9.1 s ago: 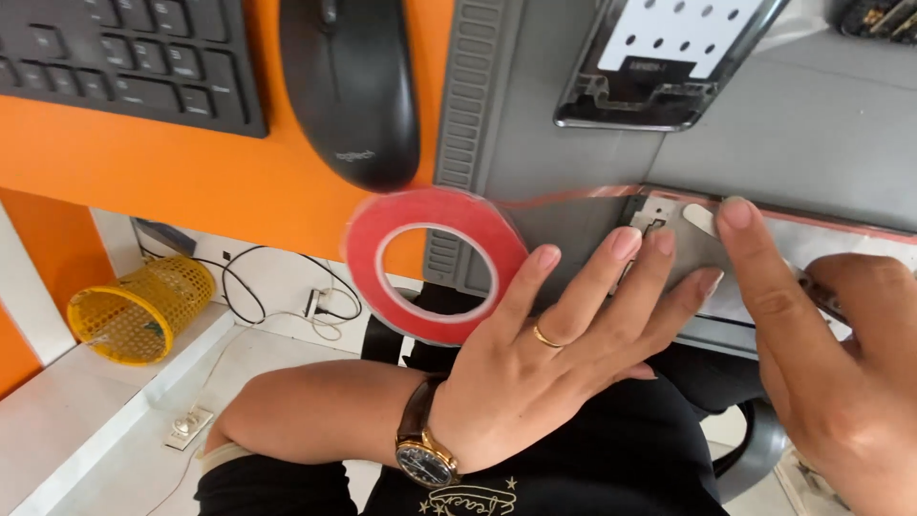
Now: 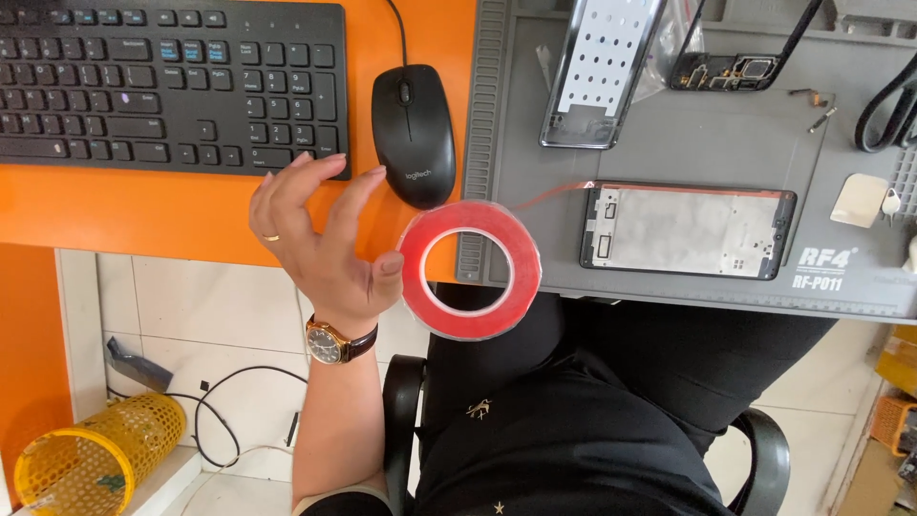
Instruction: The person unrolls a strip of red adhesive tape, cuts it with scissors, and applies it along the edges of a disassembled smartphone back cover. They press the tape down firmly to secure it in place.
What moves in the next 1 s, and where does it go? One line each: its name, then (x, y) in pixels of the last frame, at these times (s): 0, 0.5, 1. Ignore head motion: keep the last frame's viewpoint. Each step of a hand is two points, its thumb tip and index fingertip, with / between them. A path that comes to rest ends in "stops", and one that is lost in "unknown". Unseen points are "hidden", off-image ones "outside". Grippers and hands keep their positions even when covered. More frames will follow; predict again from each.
left hand: (393, 260)/(379, 171) (347, 279)/(362, 178) (610, 394)/(679, 344)

